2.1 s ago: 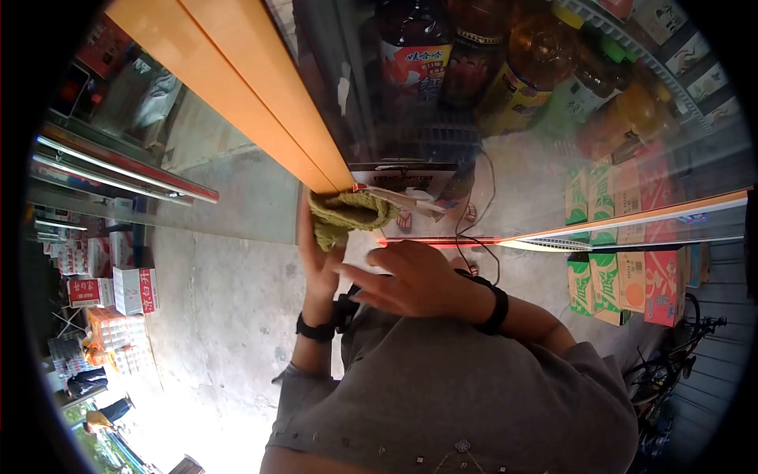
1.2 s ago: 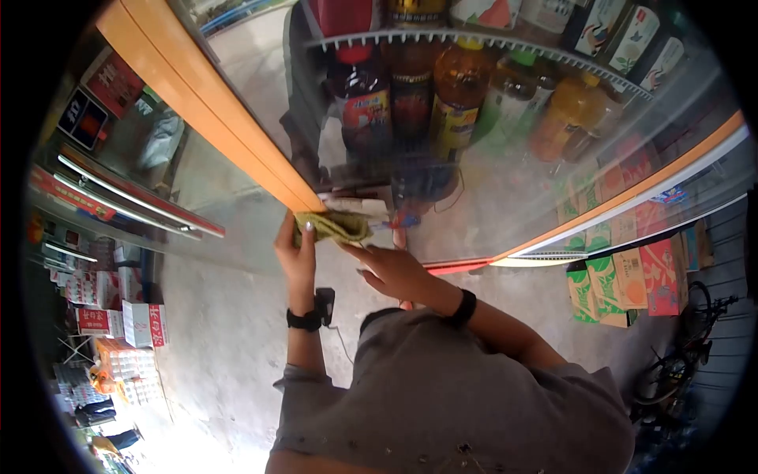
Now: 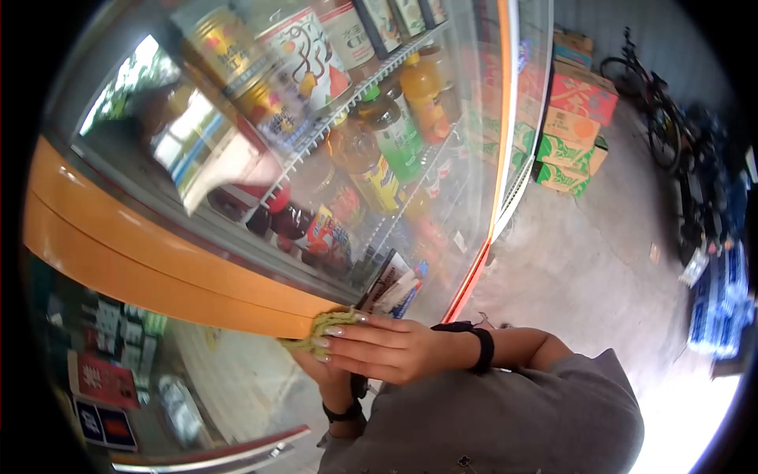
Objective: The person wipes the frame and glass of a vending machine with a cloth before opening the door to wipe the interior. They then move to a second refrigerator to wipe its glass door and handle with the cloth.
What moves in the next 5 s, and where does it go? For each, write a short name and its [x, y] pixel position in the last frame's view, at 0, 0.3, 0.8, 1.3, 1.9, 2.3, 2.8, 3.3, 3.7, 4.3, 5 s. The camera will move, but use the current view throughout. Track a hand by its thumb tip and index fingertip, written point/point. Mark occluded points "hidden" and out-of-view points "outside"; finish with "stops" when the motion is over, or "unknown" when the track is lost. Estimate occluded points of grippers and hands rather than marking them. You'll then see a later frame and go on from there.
olive green cloth: [324, 331] [339, 332] [269, 295] [293, 309] [330, 321] [328, 317] [287, 275] [229, 248] [224, 224] [207, 215] [214, 217]
left hand: [317, 330]/[293, 309] [350, 335]/[313, 306] [301, 310]/[268, 283] [334, 324]/[303, 300] [372, 338]/[319, 320] [372, 341]/[312, 327] [318, 308]/[312, 287] [235, 268]/[207, 245] [229, 233]/[218, 211] [214, 226]/[204, 215] [222, 220]/[204, 215]
right hand: [366, 360]/[342, 358] [368, 367]/[350, 356] [312, 341]/[286, 328] [326, 371]/[303, 362] [366, 365]/[351, 363] [373, 368]/[346, 365] [285, 343]/[259, 330] [249, 292]/[234, 278] [231, 265]/[219, 244] [220, 255]/[209, 235] [225, 253]/[215, 236]

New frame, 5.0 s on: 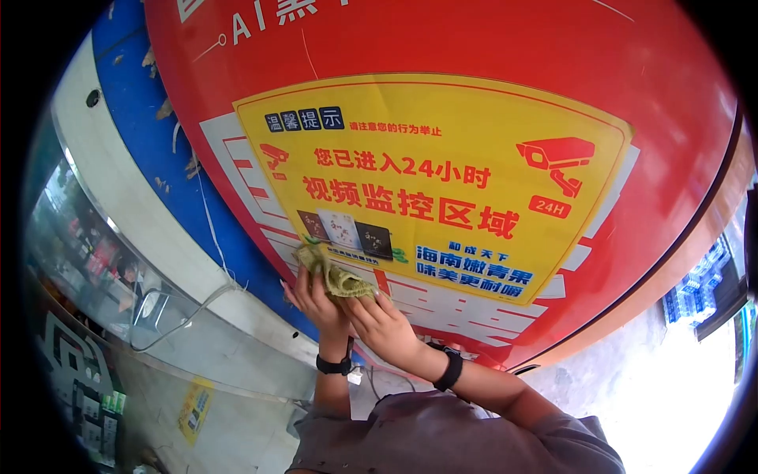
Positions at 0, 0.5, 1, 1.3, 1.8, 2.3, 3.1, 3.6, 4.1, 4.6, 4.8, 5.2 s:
olive green cloth: [335, 275] [365, 297] [351, 296] [417, 319] [519, 328] [592, 335] [560, 354] [538, 373] [550, 363] [586, 352] [572, 343] [562, 357]
left hand: [342, 280]/[317, 273] [380, 308]/[361, 291] [367, 298]/[335, 286] [419, 321]/[387, 303] [519, 339]/[499, 314] [554, 332]/[530, 317] [517, 356]/[492, 343] [537, 367]/[507, 361] [529, 365]/[500, 352] [575, 353]/[570, 361] [559, 352]/[573, 344] [549, 368]/[554, 363]
right hand: [361, 325]/[346, 302] [391, 340]/[374, 316] [373, 334]/[353, 311] [431, 353]/[421, 337] [536, 362]/[529, 354] [615, 357]/[609, 360] [612, 348]/[615, 339] [564, 375]/[559, 371] [582, 363]/[581, 356] [603, 355]/[606, 347] [593, 341]/[596, 330] [587, 359]/[586, 353]

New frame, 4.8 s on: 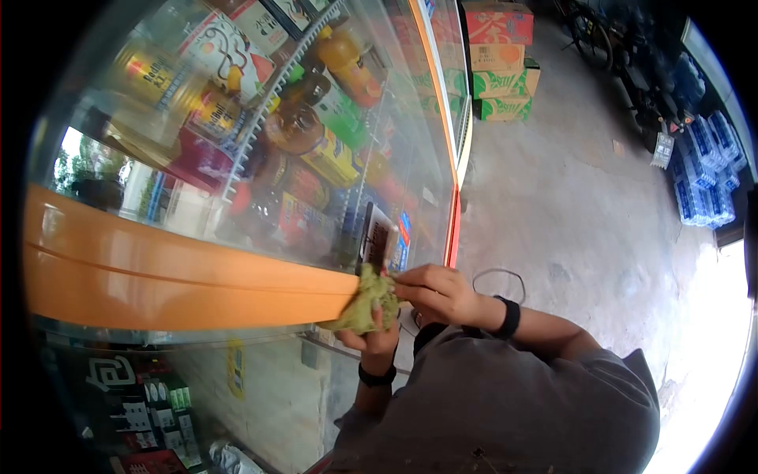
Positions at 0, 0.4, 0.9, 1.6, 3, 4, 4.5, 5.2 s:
olive green cloth: [367, 302] [372, 315] [380, 323] [485, 266] [476, 50] [428, 34] [417, 26] outside
left hand: [379, 304]/[370, 303] [377, 321]/[364, 320] [387, 327]/[368, 318] [485, 289]/[480, 270] [489, 63]/[471, 45] [435, 52]/[422, 34] [419, 36]/[419, 24] outside
right hand: [413, 300]/[397, 289] [417, 321]/[398, 316] [411, 327]/[391, 320] [499, 282]/[495, 269] [498, 57]/[482, 43] [430, 29]/[427, 22] [429, 26]/[425, 18] outside

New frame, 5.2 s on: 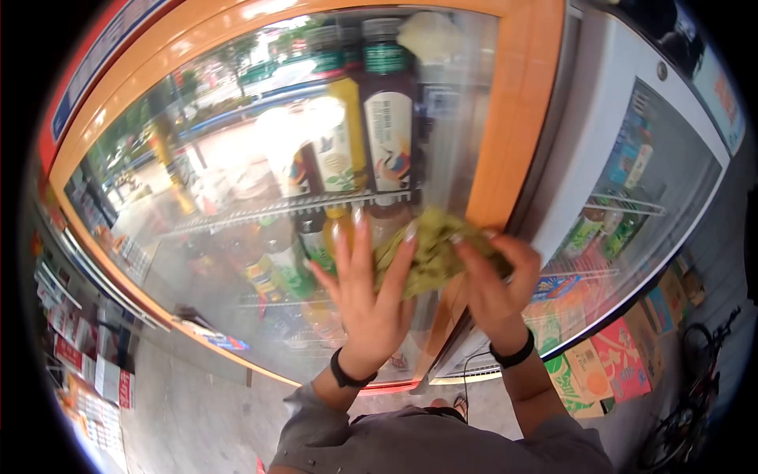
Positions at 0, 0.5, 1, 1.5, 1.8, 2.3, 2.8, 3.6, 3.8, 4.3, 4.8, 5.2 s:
olive green cloth: [436, 251] [471, 285] [451, 286] [431, 328] [404, 321] [436, 327] [432, 343] [440, 358] [441, 372] [455, 358] [436, 372] [457, 367]
left hand: [394, 279]/[406, 240] [458, 303]/[479, 277] [430, 309]/[447, 275] [401, 339]/[420, 322] [384, 330]/[401, 312] [420, 352]/[428, 343] [426, 367]/[436, 361] [428, 385]/[439, 380] [421, 391]/[441, 386] [426, 370]/[426, 343] [420, 367]/[422, 348] [409, 378]/[430, 370]
right hand: [481, 256]/[466, 238] [484, 312]/[489, 286] [481, 314]/[492, 289] [446, 354]/[460, 331] [420, 347]/[426, 331] [464, 340]/[465, 324] [452, 358]/[454, 351] [455, 388]/[467, 346] [464, 389]/[469, 343] [481, 373]/[472, 357] [479, 353]/[439, 362] [474, 380]/[466, 373]

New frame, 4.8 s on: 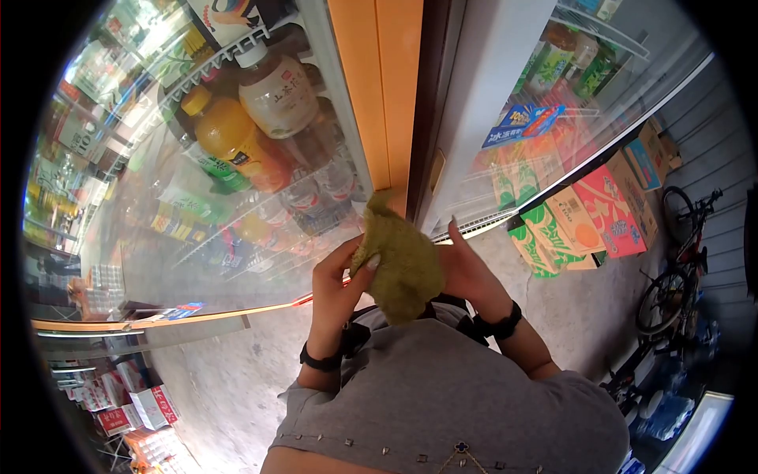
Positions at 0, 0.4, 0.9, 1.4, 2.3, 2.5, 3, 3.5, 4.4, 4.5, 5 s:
olive green cloth: [399, 261] [421, 253] [433, 236] [440, 146] [514, 126] [489, 130] [582, 84] [623, 66] [611, 111] [608, 108] [588, 112]
left hand: [374, 262]/[370, 235] [361, 285]/[383, 269] [375, 261]/[400, 248] [474, 217]/[477, 188] [511, 133]/[468, 126] [499, 137]/[473, 127] [566, 98]/[567, 72] [641, 83]/[647, 60] [612, 132]/[626, 118] [614, 130]/[621, 114] [523, 126]/[520, 103]
right hand: [450, 222]/[401, 245] [449, 266]/[437, 258] [470, 256]/[460, 239] [474, 162]/[471, 134] [557, 196]/[557, 174] [542, 180]/[533, 143] [620, 152]/[619, 128] [646, 118]/[645, 91] [620, 148]/[628, 119] [614, 144]/[621, 115] [594, 133]/[602, 111]

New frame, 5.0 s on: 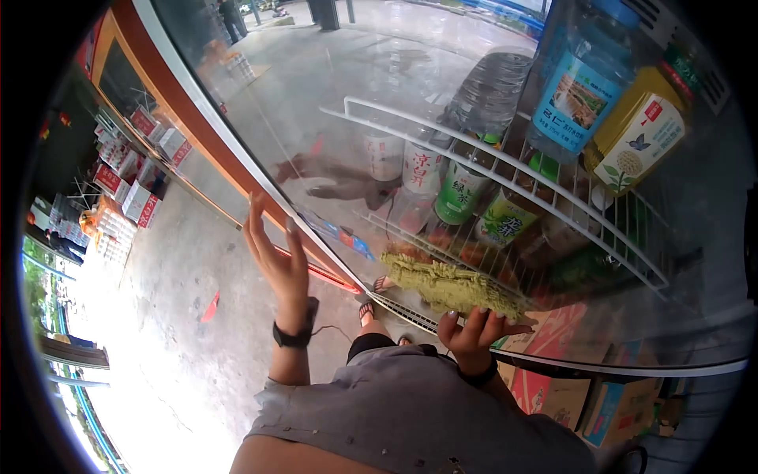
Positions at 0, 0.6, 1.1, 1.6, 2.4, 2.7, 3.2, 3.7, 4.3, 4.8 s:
olive green cloth: [452, 287] [457, 281] [434, 338] [407, 400] outside [350, 469] outside outside outside outside
white-framed glass refrigerator door: [468, 190] [470, 187] [454, 220] [474, 381] [394, 452] [410, 465] outside outside outside [395, 463]
left hand: [293, 224]/[264, 199] [306, 217]/[294, 227] [287, 281]/[281, 258] [248, 346]/[253, 325] [239, 384]/[250, 370] [247, 388]/[263, 372] [251, 419]/[271, 403] [437, 171]/[482, 165] [444, 166]/[481, 150] [275, 298]/[282, 293]
right hand: [447, 314]/[469, 299] [452, 309]/[483, 301] [406, 341]/[454, 353] [376, 402]/[421, 407] [350, 470]/outside outside [243, 469]/outside outside outside [236, 423]/[217, 448]

